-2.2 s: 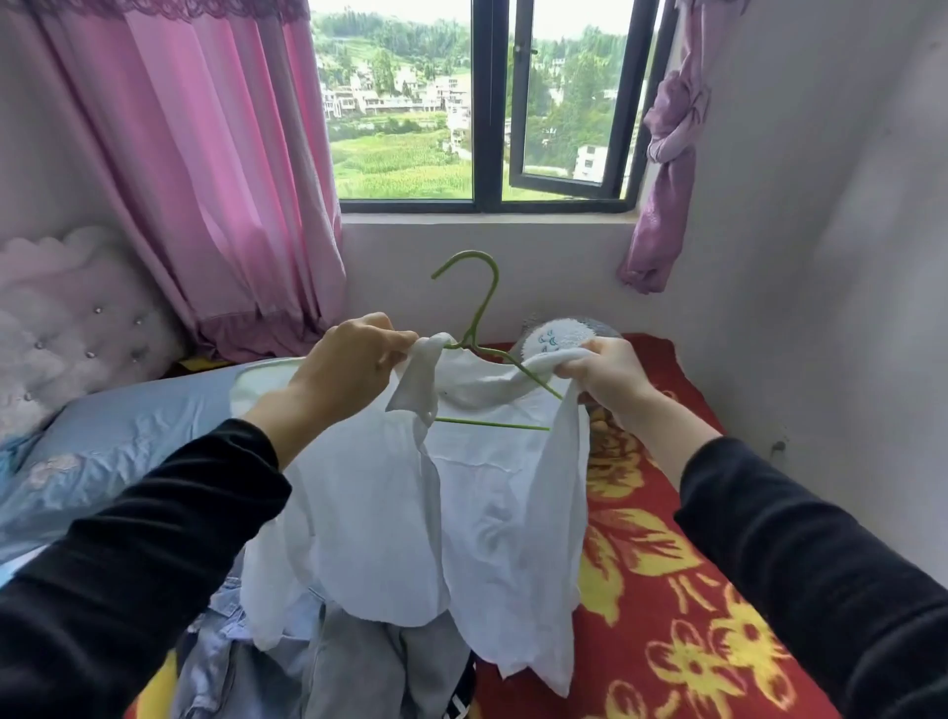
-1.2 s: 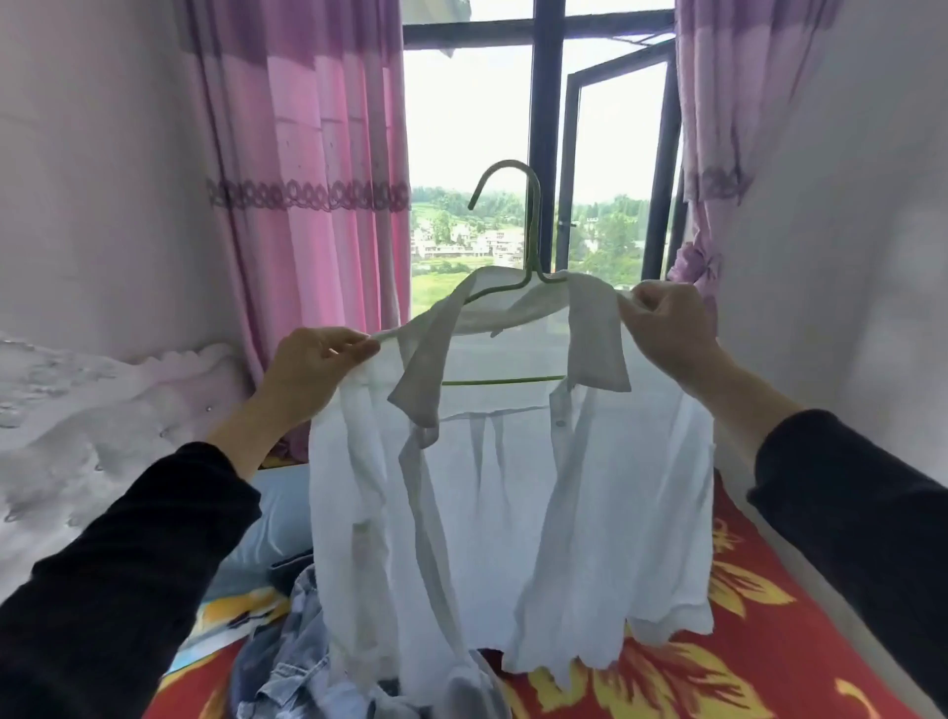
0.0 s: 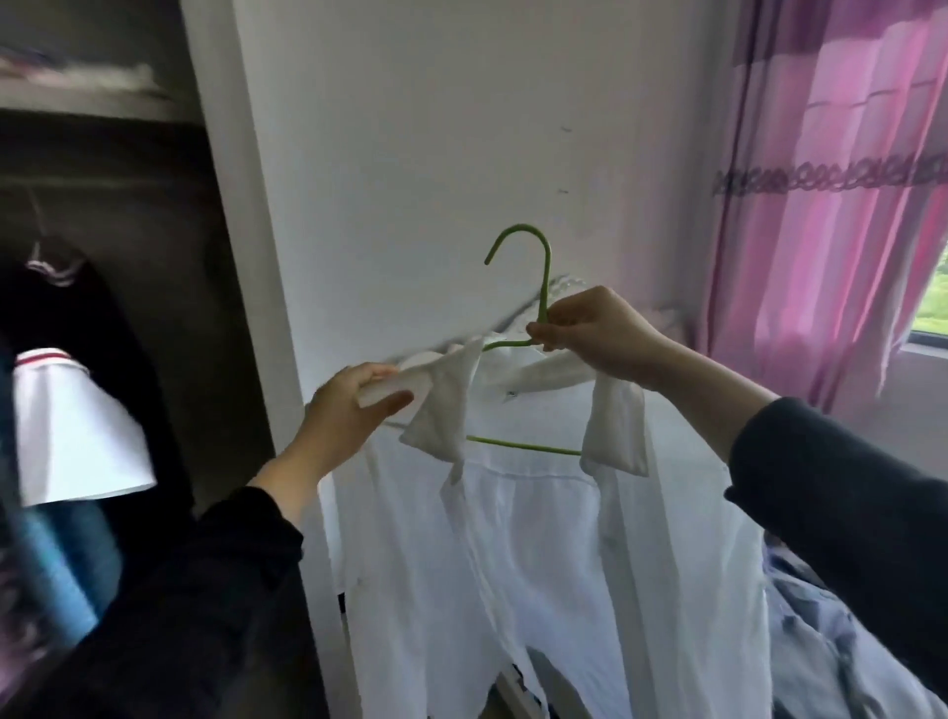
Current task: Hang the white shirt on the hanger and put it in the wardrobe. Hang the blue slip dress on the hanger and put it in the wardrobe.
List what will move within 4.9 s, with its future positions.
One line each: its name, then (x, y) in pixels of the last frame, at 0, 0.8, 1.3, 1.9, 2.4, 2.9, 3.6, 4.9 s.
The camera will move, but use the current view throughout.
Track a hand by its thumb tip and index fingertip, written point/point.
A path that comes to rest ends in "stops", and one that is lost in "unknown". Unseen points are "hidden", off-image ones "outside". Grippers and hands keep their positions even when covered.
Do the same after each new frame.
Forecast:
white shirt: (548, 541) (245, 488) (176, 367) (138, 306) (130, 308) (121, 310) stops
green hanger: (533, 360) (218, 367) (150, 261) (136, 210) (117, 222) (122, 240) (122, 240) hidden
blue hanger: hidden (239, 249) (239, 249) (239, 249) (239, 249) (235, 252) (200, 251) (434, 545)
left hand: (411, 391)/(404, 377) (172, 410)/(188, 390) (96, 305)/(113, 289) (80, 207)/(79, 169) (75, 205)/(82, 169) (85, 210)/(82, 176) (85, 200)/(82, 179) (371, 438)/(391, 423)
right hand: (527, 327)/(539, 350) (215, 349)/(231, 362) (155, 257)/(160, 263) (136, 212)/(143, 215) (110, 225)/(130, 241) (220, 229)/(215, 216) (172, 219)/(179, 221) (417, 506)/(426, 524)

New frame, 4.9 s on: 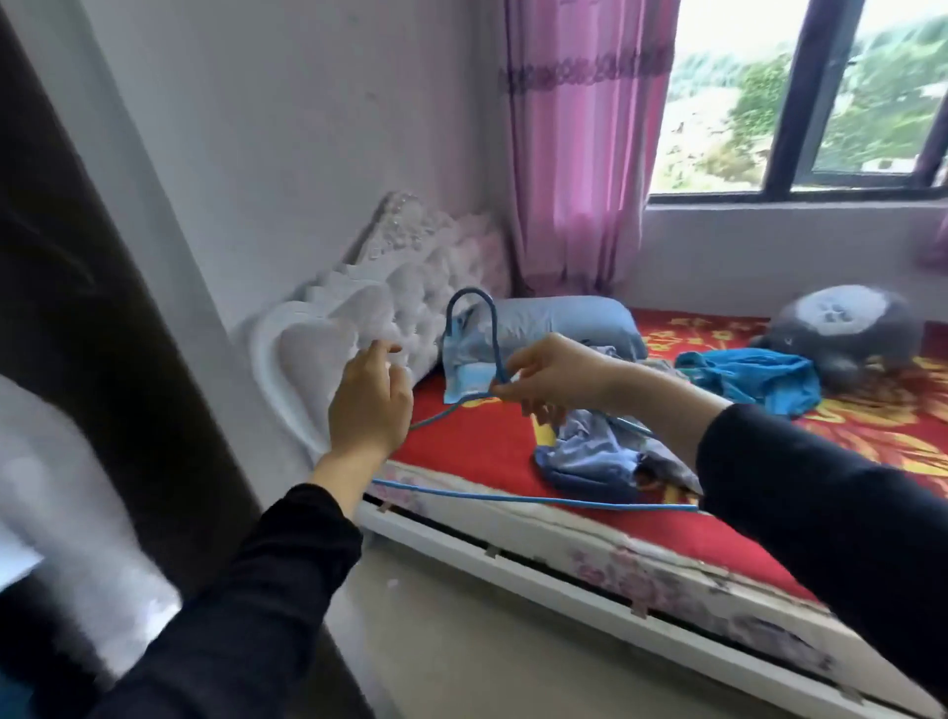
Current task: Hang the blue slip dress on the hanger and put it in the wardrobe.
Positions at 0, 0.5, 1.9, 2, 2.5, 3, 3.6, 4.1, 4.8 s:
blue hanger: (496, 430) (706, 417) (812, 397) (815, 398) (827, 414) (820, 461) (879, 472) (828, 436) (840, 290)
blue slip dress: (748, 379) (748, 379) (748, 379) (747, 378) (759, 380) (772, 402) (795, 410) (786, 379) (806, 332)
left hand: (389, 363)/(394, 344) (632, 381)/(635, 376) (737, 396)/(716, 385) (735, 395)/(724, 396) (783, 432)/(789, 432) (784, 452)/(776, 460) (790, 427)/(783, 431) (811, 429)/(801, 433) (813, 321)/(798, 324)
right hand: (494, 393)/(507, 404) (719, 392)/(722, 397) (814, 387)/(815, 395) (817, 390)/(818, 397) (811, 397)/(817, 397) (802, 430)/(805, 435) (870, 436)/(881, 437) (784, 411)/(804, 410) (826, 267)/(834, 265)

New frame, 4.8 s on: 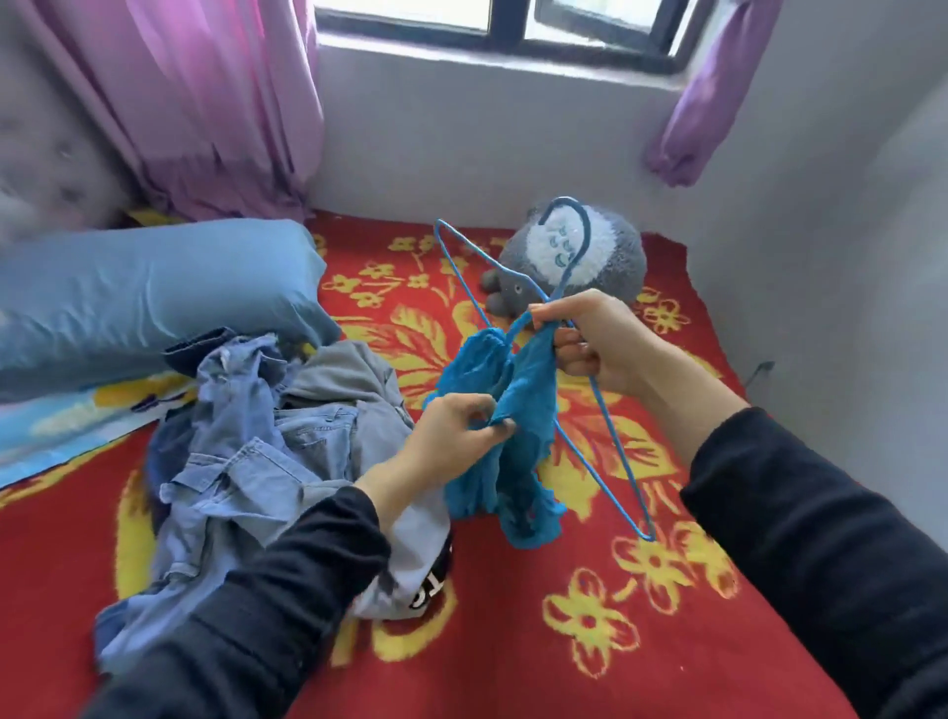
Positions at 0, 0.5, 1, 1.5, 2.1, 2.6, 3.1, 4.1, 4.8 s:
blue hanger: (555, 356) (676, 174) (756, 156) (720, 248) (596, 169) (586, 43) (396, 96) (538, 155) (604, 163)
blue slip dress: (504, 430) (504, 375) (496, 357) (459, 358) (460, 417) (432, 395) (443, 385) (396, 423) (389, 411)
left hand: (510, 425)/(483, 439) (582, 23)/(589, 60) outside (507, 44)/(546, 14) (516, 110)/(501, 119) (455, 15)/(450, 22) (291, 97)/(282, 92) (437, 125)/(431, 117) (392, 151)/(414, 107)
right hand: (530, 312)/(541, 324) (711, 46)/(661, 127) (902, 15)/(828, 96) (768, 172)/(783, 227) (636, 67)/(657, 87) (525, 383)/(500, 367) (654, 254)/(649, 227) (543, 14)/(552, 85) (628, 103)/(631, 77)

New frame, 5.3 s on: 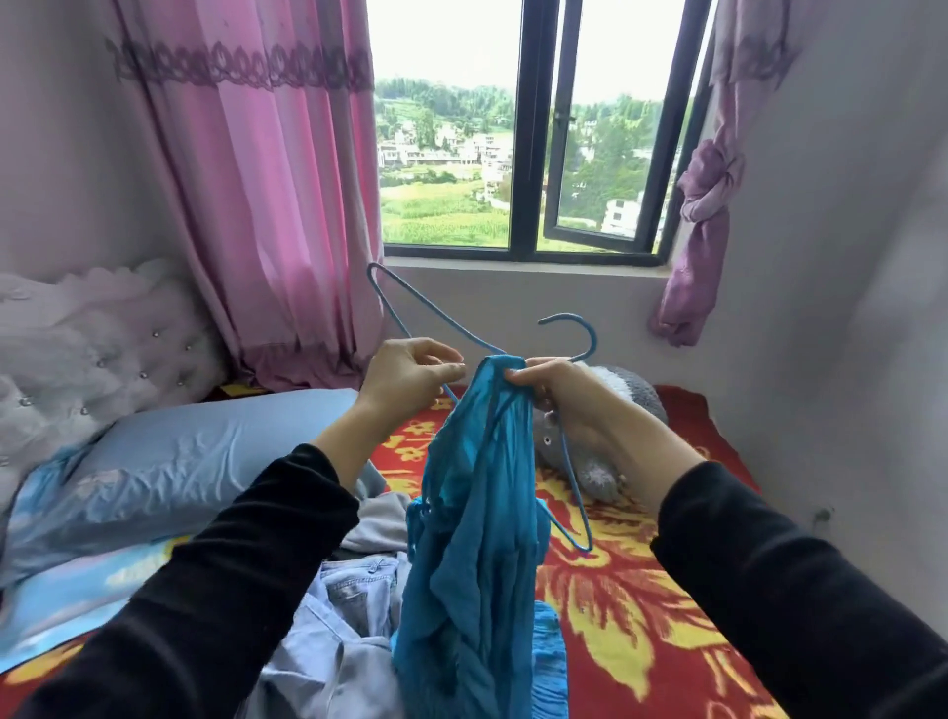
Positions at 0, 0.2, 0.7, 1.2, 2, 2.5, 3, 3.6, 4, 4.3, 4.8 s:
blue hanger: (511, 385) (517, 369) (627, 307) (681, 317) (698, 372) (689, 418) (601, 404) (555, 360) (480, 379) (453, 375) (398, 375)
blue slip dress: (474, 549) (482, 555) (531, 512) (566, 519) (562, 508) (512, 519) (533, 549) (516, 559) (500, 553) (513, 547) (483, 577)
left hand: (463, 371)/(462, 367) (456, 469)/(461, 482) (436, 489)/(425, 448) (471, 401)/(435, 408) (456, 351)/(469, 323) (492, 352)/(506, 324) (511, 355)/(532, 362) (502, 360)/(499, 353) (418, 381)/(419, 371) (386, 396)/(389, 381) (318, 411)/(322, 401)
right hand: (503, 382)/(504, 384) (511, 361)/(516, 369) (625, 295)/(642, 303) (692, 310)/(690, 311) (691, 326)/(692, 354) (722, 364)/(725, 407) (589, 341)/(599, 370) (590, 494)/(625, 512) (651, 450)/(637, 444) (662, 391)/(653, 387) (651, 389)/(650, 377)

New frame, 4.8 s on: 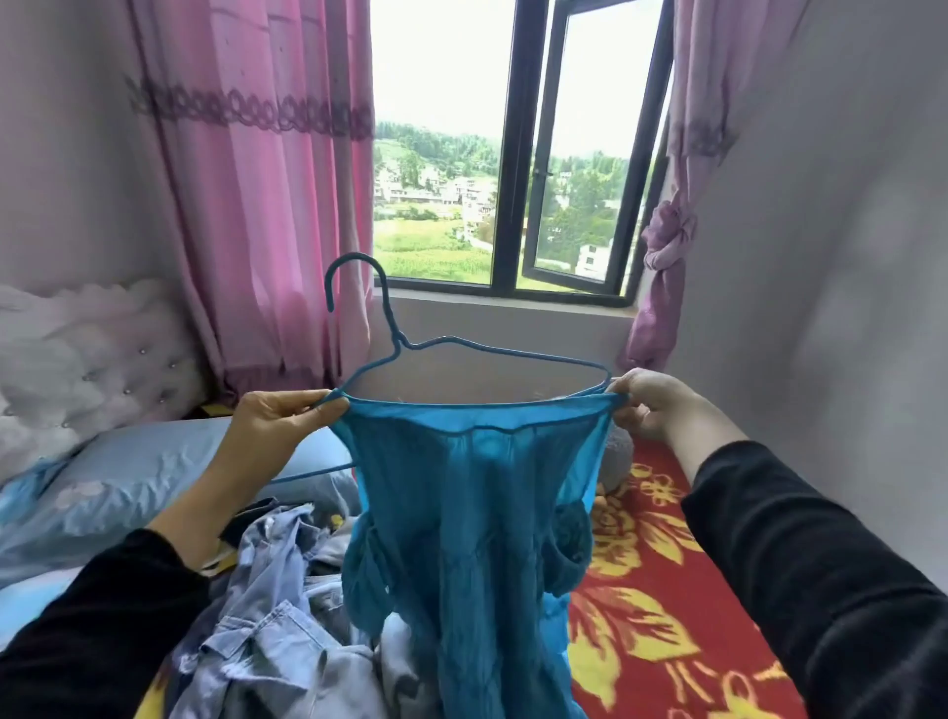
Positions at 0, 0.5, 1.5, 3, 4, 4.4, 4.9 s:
blue hanger: (412, 378) (260, 533) hidden hidden hidden hidden hidden
blue slip dress: (474, 549) (415, 659) hidden hidden hidden hidden hidden
left hand: (346, 405)/(351, 396) (74, 646)/(76, 660) unknown
right hand: (612, 402)/(610, 391) (560, 408)/(557, 405) unknown

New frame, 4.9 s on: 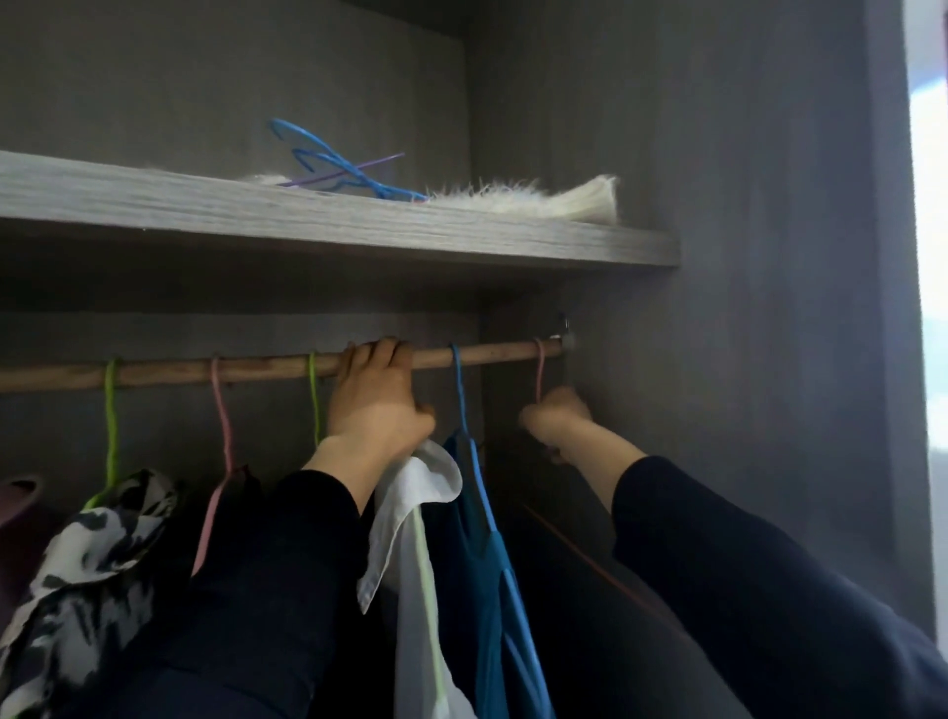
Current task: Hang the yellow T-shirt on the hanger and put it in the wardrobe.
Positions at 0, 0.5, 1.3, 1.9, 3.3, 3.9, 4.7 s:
pink hanger: (555, 467) (577, 488) hidden hidden hidden hidden hidden
left hand: (423, 404)/(411, 342) (431, 408)/(414, 336) outside unknown
right hand: (523, 416)/(541, 414) (523, 393)/(516, 390) unknown

